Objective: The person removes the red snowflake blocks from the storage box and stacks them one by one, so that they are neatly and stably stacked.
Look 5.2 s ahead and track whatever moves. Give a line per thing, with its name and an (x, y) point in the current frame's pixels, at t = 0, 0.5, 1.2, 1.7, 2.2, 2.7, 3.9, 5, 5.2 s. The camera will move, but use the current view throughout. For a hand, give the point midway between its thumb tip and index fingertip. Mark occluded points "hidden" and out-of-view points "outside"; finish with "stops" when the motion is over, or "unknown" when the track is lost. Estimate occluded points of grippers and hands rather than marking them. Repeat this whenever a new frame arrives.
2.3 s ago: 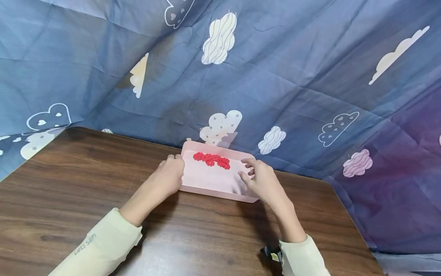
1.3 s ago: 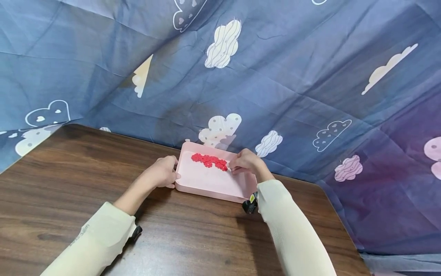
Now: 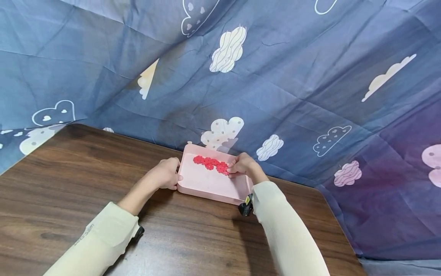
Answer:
red snowflake block: (227, 171) (236, 169) (265, 175) (267, 188) stops
red snowflake block: (220, 169) (220, 169) (220, 169) (220, 169) (220, 169) (220, 169) (218, 170) (238, 165) (247, 166)
right hand: (235, 170) (245, 169) (274, 175) (278, 188) (276, 188) (266, 170) (227, 170) (247, 165) (256, 166)

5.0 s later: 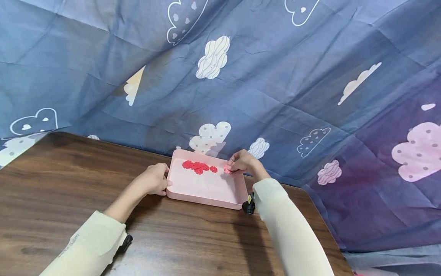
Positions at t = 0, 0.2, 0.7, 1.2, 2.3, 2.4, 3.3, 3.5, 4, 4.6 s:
red snowflake block: (227, 169) (236, 169) (254, 175) (256, 187) stops
right hand: (236, 168) (244, 168) (263, 176) (266, 187) (262, 177) (262, 175) (224, 166) (218, 166) (212, 164) (212, 166)

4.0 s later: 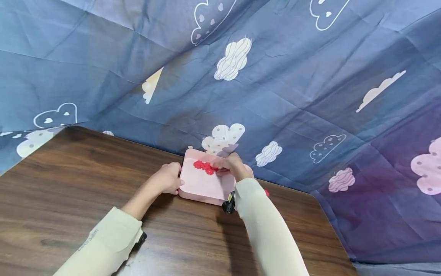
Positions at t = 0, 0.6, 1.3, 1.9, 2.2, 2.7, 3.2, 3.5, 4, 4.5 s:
red snowflake block: hidden (213, 167) (213, 168) (222, 168) (231, 166) (252, 169) (265, 181) (267, 188) (266, 191) (266, 192)
right hand: (223, 165) (223, 168) (222, 169) (230, 167) (239, 165) (260, 169) (274, 183) (276, 189) (275, 193) (274, 192)

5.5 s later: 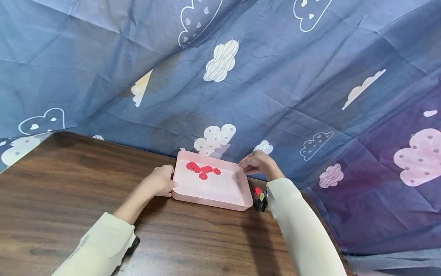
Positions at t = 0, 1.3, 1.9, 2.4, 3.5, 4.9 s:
red snowflake block: (203, 176) (204, 177) (204, 177) (216, 173) (258, 180) (259, 190)
right hand: (246, 165) (210, 175) (211, 174) (224, 171) (266, 180) (268, 190)

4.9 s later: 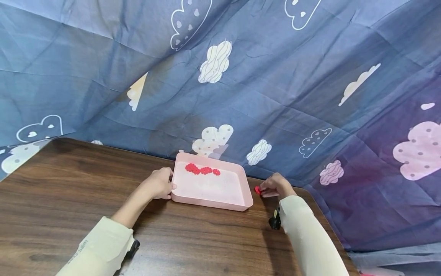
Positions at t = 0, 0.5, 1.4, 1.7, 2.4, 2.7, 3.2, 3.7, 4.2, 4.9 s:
red snowflake block: (216, 172) (216, 172) (216, 172) (216, 172) (213, 179) (215, 178) (220, 178) (234, 176) (251, 176) (259, 186)
right hand: (268, 189) (264, 178) (232, 171) (227, 174) (220, 179) (223, 177) (229, 175) (243, 174) (261, 176) (269, 187)

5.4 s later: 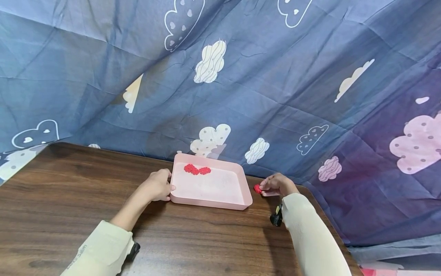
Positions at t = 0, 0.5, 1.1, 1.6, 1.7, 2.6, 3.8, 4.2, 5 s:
red snowflake block: (207, 170) (207, 170) (207, 170) (207, 170) (207, 170) (203, 171) (216, 171) (231, 170) (256, 180)
right hand: (268, 188) (266, 186) (256, 174) (236, 166) (231, 165) (209, 172) (225, 169) (239, 168) (266, 179)

